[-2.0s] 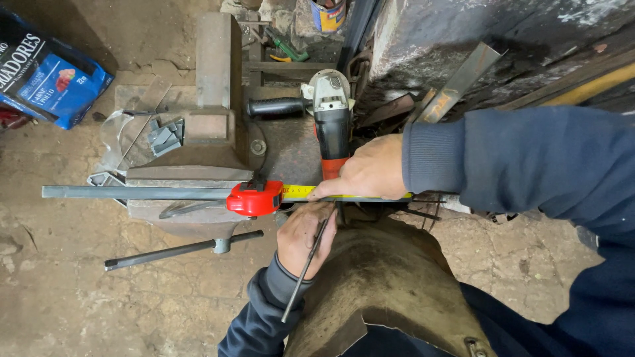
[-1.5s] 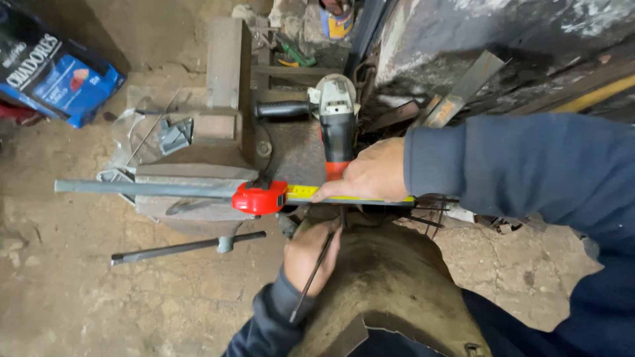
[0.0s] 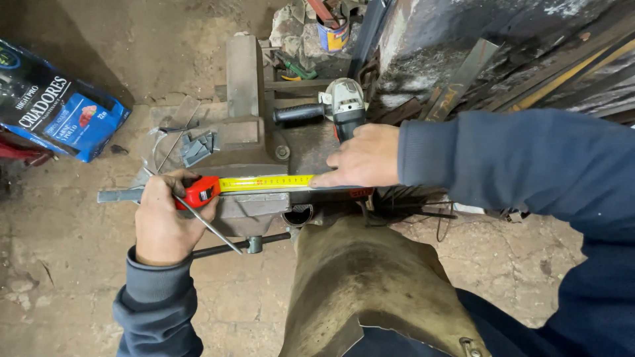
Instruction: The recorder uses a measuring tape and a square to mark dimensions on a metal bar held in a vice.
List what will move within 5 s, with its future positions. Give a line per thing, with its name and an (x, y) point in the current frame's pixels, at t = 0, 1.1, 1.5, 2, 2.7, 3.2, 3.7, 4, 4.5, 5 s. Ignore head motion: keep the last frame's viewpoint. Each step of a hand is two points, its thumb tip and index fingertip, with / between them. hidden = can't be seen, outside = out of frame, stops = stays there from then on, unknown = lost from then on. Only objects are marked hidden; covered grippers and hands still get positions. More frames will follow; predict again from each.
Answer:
red tape measure with yellow blade: (199, 192) (213, 194) (220, 198) (222, 211) (225, 207) stops
thin metal scriber: (203, 220) (209, 212) (216, 216) (281, 256) (301, 247) stops
left hand: (215, 198)/(182, 187) (229, 207)/(197, 187) (241, 219)/(204, 181) (314, 232)/(317, 213) (331, 205)/(323, 199) (332, 203)/(326, 197) stops
right hand: (347, 174)/(312, 183) (343, 176)/(301, 190) (343, 176)/(301, 190) (343, 179)/(302, 191) (347, 178)/(302, 187) (347, 176)/(304, 191) (348, 176)/(304, 189) (348, 176)/(304, 189) (348, 176)/(309, 188) (350, 175)/(308, 187)

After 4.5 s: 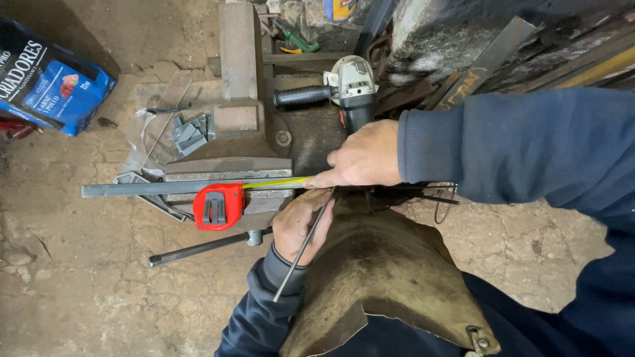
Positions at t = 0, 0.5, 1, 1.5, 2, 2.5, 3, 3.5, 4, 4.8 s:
red tape measure with yellow blade: (218, 206) (218, 206) (218, 207) (218, 206) (217, 209) (217, 208) (213, 204) (225, 204) (157, 199) (160, 199)
thin metal scriber: (302, 250) (304, 250) (309, 251) (315, 245) (307, 254) (308, 254) (281, 291) (224, 221) (165, 215) (159, 205)
left hand: (331, 204)/(326, 196) (332, 203)/(327, 193) (334, 202)/(328, 193) (332, 204)/(326, 200) (333, 204)/(328, 196) (335, 203)/(329, 193) (311, 233)/(310, 224) (246, 206)/(216, 183) (181, 199)/(145, 189) (184, 208)/(146, 184)
right hand: (351, 174)/(308, 185) (353, 173)/(307, 184) (351, 174)/(307, 185) (350, 174)/(304, 186) (349, 175)/(306, 186) (349, 176)/(306, 185) (344, 171)/(299, 183) (334, 181)/(290, 190) (348, 170)/(297, 161) (295, 179)/(263, 186)

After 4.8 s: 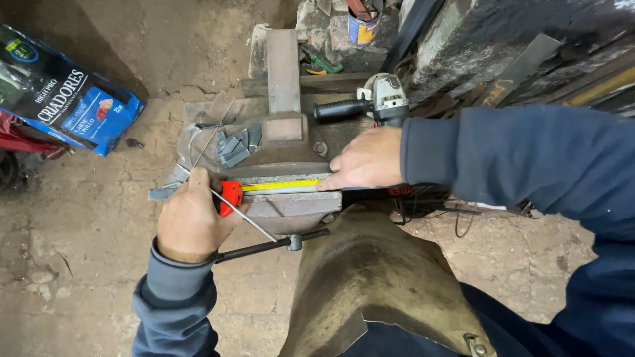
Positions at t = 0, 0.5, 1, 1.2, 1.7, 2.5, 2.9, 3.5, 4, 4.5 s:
red tape measure with yellow blade: (228, 196) (219, 203) stops
thin metal scriber: (226, 202) (218, 297) (314, 246) (317, 243) (320, 241) (323, 241) (323, 253) (320, 248) (322, 246) (307, 282)
left hand: (247, 206)/(216, 182) (243, 245)/(247, 227) (337, 211)/(331, 204) (338, 207)/(333, 202) (340, 204)/(335, 197) (343, 198)/(334, 194) (346, 221)/(341, 220) (343, 206)/(337, 197) (344, 204)/(340, 196) (335, 226)/(334, 217)
right hand: (350, 179)/(318, 186) (349, 181)/(319, 185) (347, 185)/(322, 187) (346, 184)/(324, 184) (346, 184)/(324, 184) (350, 186)/(335, 184) (347, 186)/(318, 190) (348, 186)/(325, 188) (349, 186)/(324, 188) (345, 180)/(318, 186)

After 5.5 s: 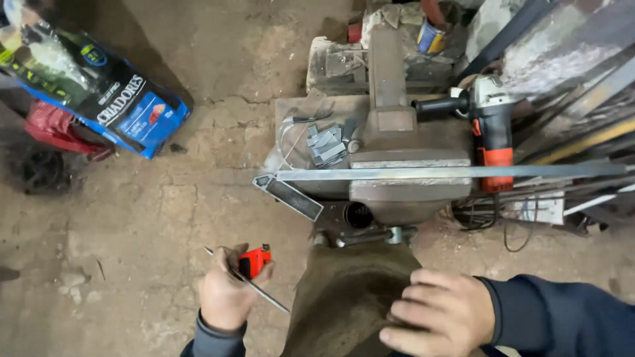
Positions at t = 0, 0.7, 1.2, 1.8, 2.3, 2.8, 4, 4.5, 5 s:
red tape measure with yellow blade: (254, 262) (331, 170) stops
thin metal scriber: (248, 283) (247, 184) (202, 187) (315, 232) (470, 294) (487, 272) (443, 236) (454, 228) (466, 217)
metal try square: (279, 161) (264, 161) (237, 146) (354, 168) (497, 194) (500, 166) (476, 148) stops
left hand: (272, 265)/(243, 247) (256, 175)/(244, 168) (218, 171)/(205, 176) unknown
right hand: (406, 344)/(382, 337) (329, 291)/(327, 281) (293, 271)/(296, 262) (369, 295)/(383, 255) (557, 286)/(562, 250) (570, 246)/(576, 190) (522, 221)/(486, 178) (524, 225)/(485, 180) (530, 230)/(486, 182)

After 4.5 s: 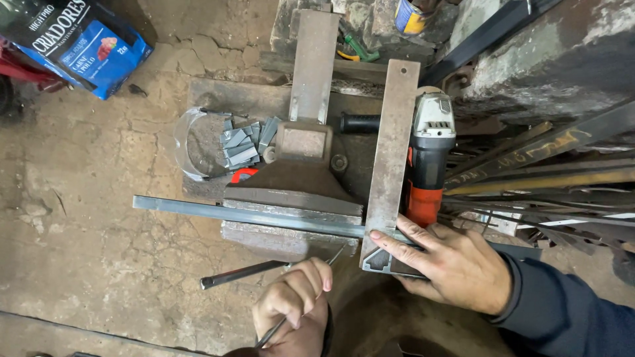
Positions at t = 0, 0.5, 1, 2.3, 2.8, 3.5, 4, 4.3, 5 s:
thin metal scriber: (294, 306) (315, 291) (313, 297) (336, 335) (354, 321) (366, 323) (344, 333) (367, 347) outside
metal try square: (386, 183) (389, 184) (388, 182) (426, 193) (427, 193) (429, 195) (460, 201) (484, 209) (473, 201)
left hand: (262, 339)/(296, 322) (259, 335)/(321, 298) (301, 278)/(327, 294) outside/(339, 343) outside/(359, 324) (353, 306)/(369, 323) (335, 317)/(353, 330) (360, 332)/(375, 342) (417, 354)/outside
right hand: (406, 286)/(370, 234) (411, 292)/(372, 235) (411, 291)/(371, 235) (443, 295)/(412, 247) (443, 297)/(412, 248) (444, 297)/(412, 248) (471, 296)/(448, 251) (498, 303)/(480, 259) (486, 304)/(464, 257)

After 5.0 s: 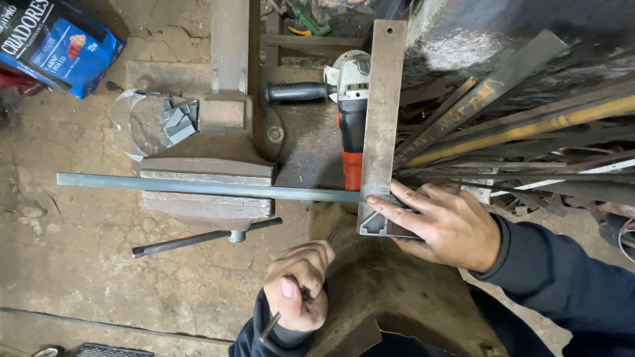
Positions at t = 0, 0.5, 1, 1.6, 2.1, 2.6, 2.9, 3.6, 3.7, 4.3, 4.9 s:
thin metal scriber: (295, 289) (292, 286) (301, 277) (313, 264) (308, 271) (326, 288) (330, 286) (341, 287) (342, 285) (346, 282) (359, 275)
metal try square: (379, 148) (381, 150) (378, 149) (377, 149) (375, 140) (417, 154) (426, 154) (422, 153) (422, 153) stops
left hand: (283, 277)/(309, 291) (283, 271)/(309, 286) (286, 265)/(314, 277) (300, 255)/(326, 265) (307, 266)/(323, 279) (327, 273)/(339, 284) (332, 273)/(341, 287) (345, 274)/(352, 288) (346, 274)/(353, 287) (351, 269)/(356, 284) (354, 266)/(369, 275)
right hand: (401, 247)/(368, 200) (403, 249)/(370, 202) (402, 248)/(366, 199) (400, 248)/(364, 198) (399, 242)/(369, 200) (439, 249)/(410, 203) (444, 250)/(416, 202) (443, 251)/(413, 203) (442, 251)/(413, 203) (438, 249)/(411, 202) (435, 249)/(409, 202)

